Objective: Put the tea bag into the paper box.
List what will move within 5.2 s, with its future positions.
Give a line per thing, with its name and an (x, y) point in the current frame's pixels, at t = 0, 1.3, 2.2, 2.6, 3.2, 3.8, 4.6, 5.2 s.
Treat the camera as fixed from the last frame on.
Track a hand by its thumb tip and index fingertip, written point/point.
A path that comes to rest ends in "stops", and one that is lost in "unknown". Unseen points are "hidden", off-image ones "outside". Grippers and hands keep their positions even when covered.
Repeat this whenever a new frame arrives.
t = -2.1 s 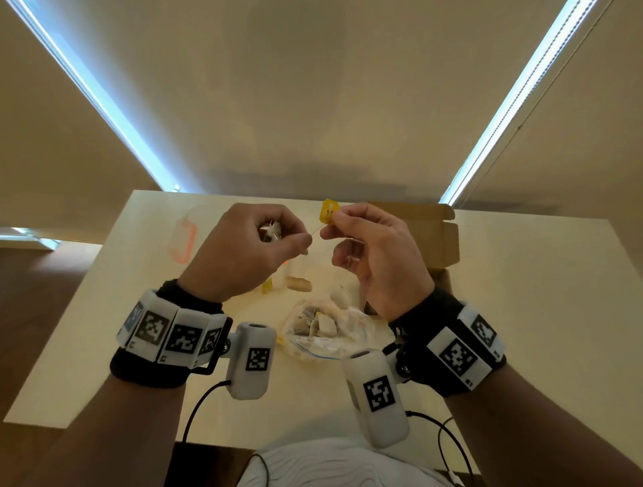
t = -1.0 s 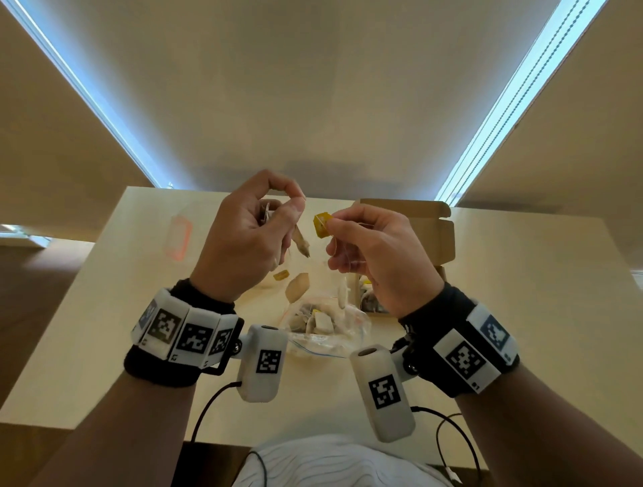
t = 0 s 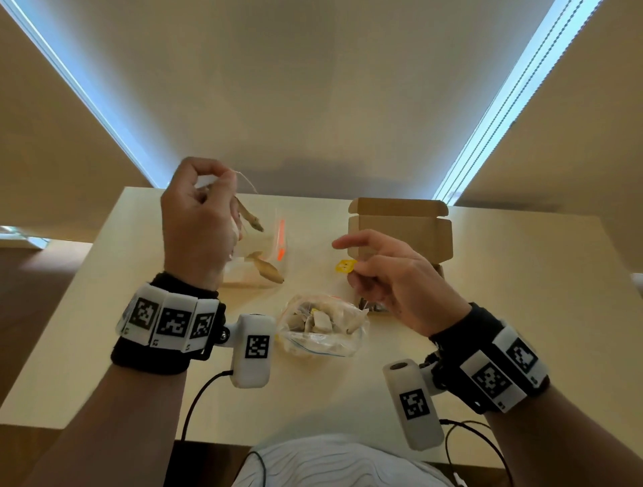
white tea bag with yellow tag: (267, 269) (359, 254) (358, 254) (371, 264) (408, 286) (403, 283) stops
white tea bag with yellow tag: hidden hidden hidden hidden hidden hidden (293, 291) (317, 276)
tangled bunch of tea bags: (241, 213) (324, 258) (328, 264) (337, 276) (306, 288) (303, 287) (291, 293) (314, 284)
left hand: (234, 174)/(234, 177) (358, 254)/(365, 254) (362, 256)/(363, 250) (364, 274)/(354, 262) (326, 284)/(321, 281) (317, 281)/(316, 281) (307, 269)/(324, 265) (322, 248)/(342, 251)
right hand: (356, 268)/(333, 250) (384, 257)/(376, 262) (368, 263)/(367, 260) (369, 271)/(369, 269) (403, 286)/(408, 285) (412, 274)/(413, 271) (347, 267)/(340, 258) (324, 285)/(338, 273)

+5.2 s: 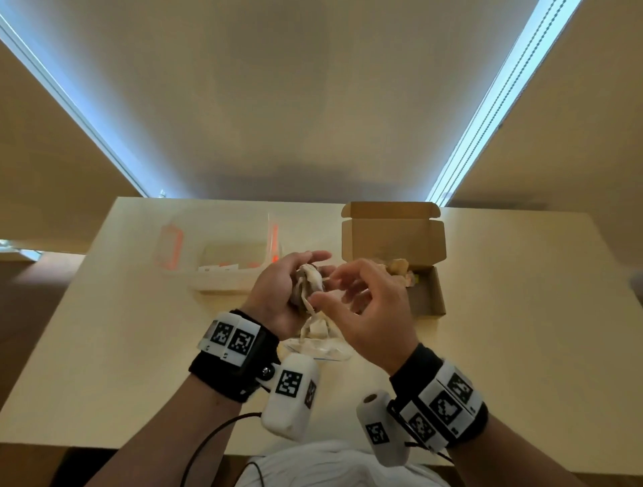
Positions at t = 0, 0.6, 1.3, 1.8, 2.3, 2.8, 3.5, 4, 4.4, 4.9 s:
white tea bag with yellow tag: (309, 283) (363, 254) (392, 236) (375, 244) (372, 239) (360, 241) (318, 231) (343, 271) (361, 272) (376, 258)
tangled bunch of tea bags: (306, 291) (296, 307) (276, 290) (303, 276) (306, 289) (324, 264) (293, 260) (310, 258) hidden hidden
left hand: (313, 255)/(335, 257) (309, 260)/(317, 273) (264, 242)/(275, 238) (298, 242)/(313, 254) (336, 245)/(338, 244) (339, 228)/(347, 234) (298, 213)/(304, 233) (339, 252)/(339, 262) (362, 270)/(361, 283) (368, 255)/(370, 270)
right hand: (315, 293)/(330, 280) (376, 247)/(372, 242) (402, 230)/(405, 230) (381, 241)/(370, 221) (377, 242)/(371, 230) (362, 279)/(345, 241) (362, 286)/(350, 284) (357, 266)/(349, 256) (348, 280)/(364, 258) (362, 278)/(369, 258)

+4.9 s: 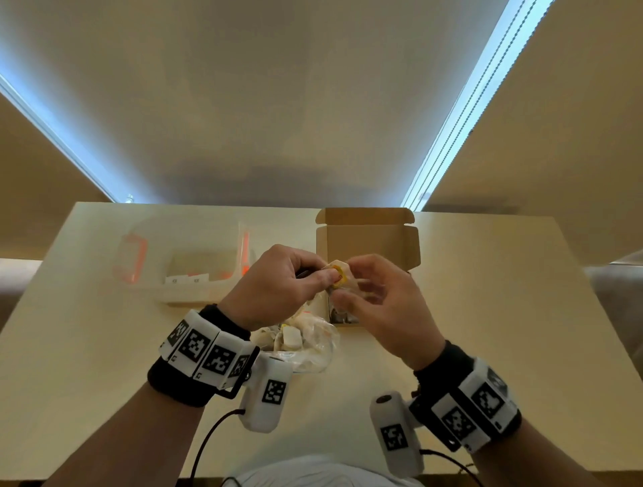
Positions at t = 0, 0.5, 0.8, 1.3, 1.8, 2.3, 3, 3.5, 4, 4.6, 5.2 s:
white tea bag with yellow tag: (341, 278) (337, 285) (337, 302) (369, 308) (381, 298) stops
brown tea bag with MATE tag: hidden hidden hidden hidden hidden hidden hidden (313, 285) (304, 291) (331, 247) (250, 325)
tangled bunch of tea bags: hidden hidden hidden hidden hidden hidden hidden (254, 324) (253, 316) (248, 333) (234, 307)
left hand: (335, 271)/(337, 286) (327, 270)/(329, 286) (332, 282)/(334, 300) (364, 307)/(365, 317) (320, 285)/(327, 291) (301, 292)/(309, 298) (296, 283)/(312, 292) (275, 283)/(283, 285) (248, 267)/(263, 273) (271, 267)/(273, 276) (279, 253)/(289, 254)
right hand: (329, 294)/(338, 272) (344, 265)/(353, 268) (340, 294)/(335, 285) (362, 319)/(363, 322) (381, 299)/(382, 302) (374, 295)/(376, 289) (283, 318)/(280, 303) (321, 283)/(315, 283) (312, 289)/(303, 289) (337, 245)/(327, 238) (259, 285)/(267, 271)

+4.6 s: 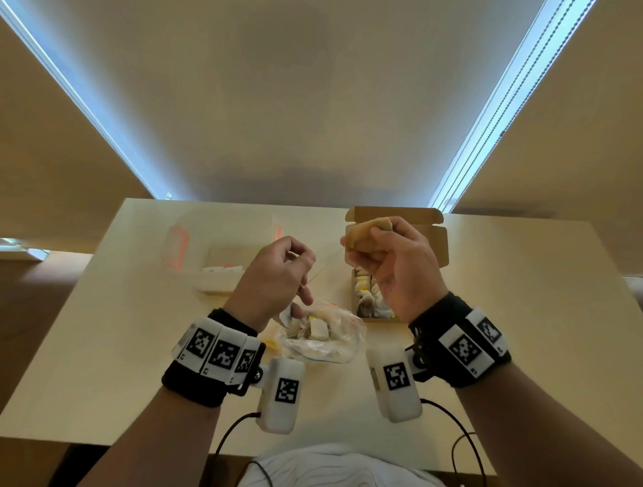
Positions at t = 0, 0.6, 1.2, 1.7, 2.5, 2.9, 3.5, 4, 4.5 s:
brown tea bag with MATE tag: (367, 235) (303, 300) (320, 304) (332, 307) (400, 306) (351, 301) (375, 308) (360, 266) (344, 270)
tangled bunch of tea bags: (288, 312) (280, 283) (286, 290) (272, 284) (288, 299) (319, 307) (252, 295) (314, 302) (307, 262)
left hand: (310, 252)/(312, 261) (321, 237)/(330, 238) (316, 240)/(317, 260) (298, 224)/(307, 248) (309, 251)/(304, 259) (344, 263)/(342, 265) (290, 225)/(288, 235) (326, 259)/(326, 264) (344, 251)/(337, 256)
right hand: (372, 233)/(363, 226) (299, 269)/(304, 258) (344, 249)/(342, 249) (317, 264)/(315, 275) (364, 241)/(350, 251) (355, 249)/(353, 265) (372, 320)/(367, 321) (362, 271)/(356, 266) (348, 270)/(343, 272)

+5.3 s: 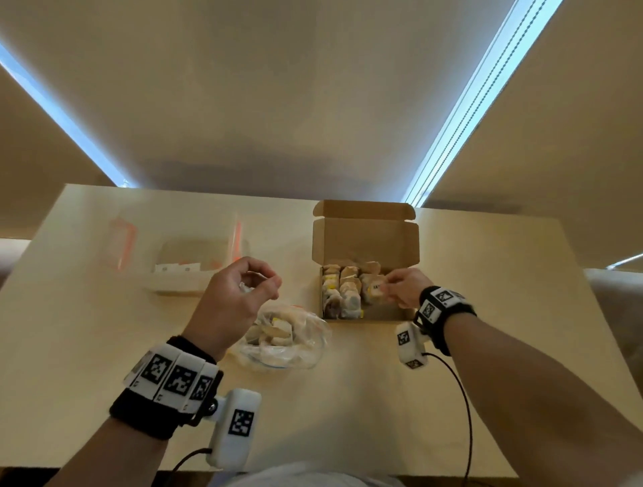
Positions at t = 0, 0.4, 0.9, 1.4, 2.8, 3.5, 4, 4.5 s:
brown tea bag with red and white tag: hidden hidden hidden (326, 330) (314, 313) (331, 327) (331, 245) (310, 260)
left hand: (282, 277)/(274, 278) (276, 277)/(270, 280) (273, 269)/(280, 262) (254, 268)/(268, 270) (281, 268)/(275, 234) (270, 247)/(272, 249) (307, 296)/(313, 300) (316, 294)/(310, 285)
right hand: (380, 288)/(380, 287) (372, 294)/(373, 291) (280, 313)/(277, 280) (291, 272)/(279, 281) (304, 256)/(296, 265) (320, 325)/(309, 316) (336, 246)/(325, 232) (320, 270)/(315, 234)

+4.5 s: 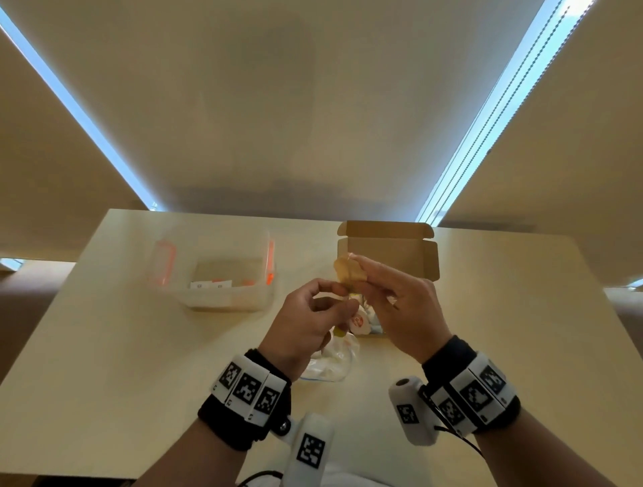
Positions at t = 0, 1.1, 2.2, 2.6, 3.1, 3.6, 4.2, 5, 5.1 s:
brown tea bag with red and white tag: (350, 273) (357, 286) (396, 312) (392, 318) hidden hidden hidden hidden hidden
grayish white tea bag: hidden hidden hidden hidden (319, 301) (325, 305) (353, 312) (324, 289) (335, 301)
left hand: (355, 303)/(348, 296) (340, 288)/(343, 286) (321, 305)/(331, 313) (318, 310)/(327, 321) (306, 258)/(331, 277) (316, 258)/(339, 276) (341, 293)/(338, 294) (324, 287)/(337, 274) (327, 303)/(346, 284)
right hand: (359, 281)/(354, 249) (375, 284)/(369, 286) (394, 311)/(397, 310) (395, 320)/(405, 321) (336, 305)/(341, 294) (319, 305)/(327, 296) (344, 302)/(340, 292) (362, 293)/(353, 294) (369, 285)/(358, 288)

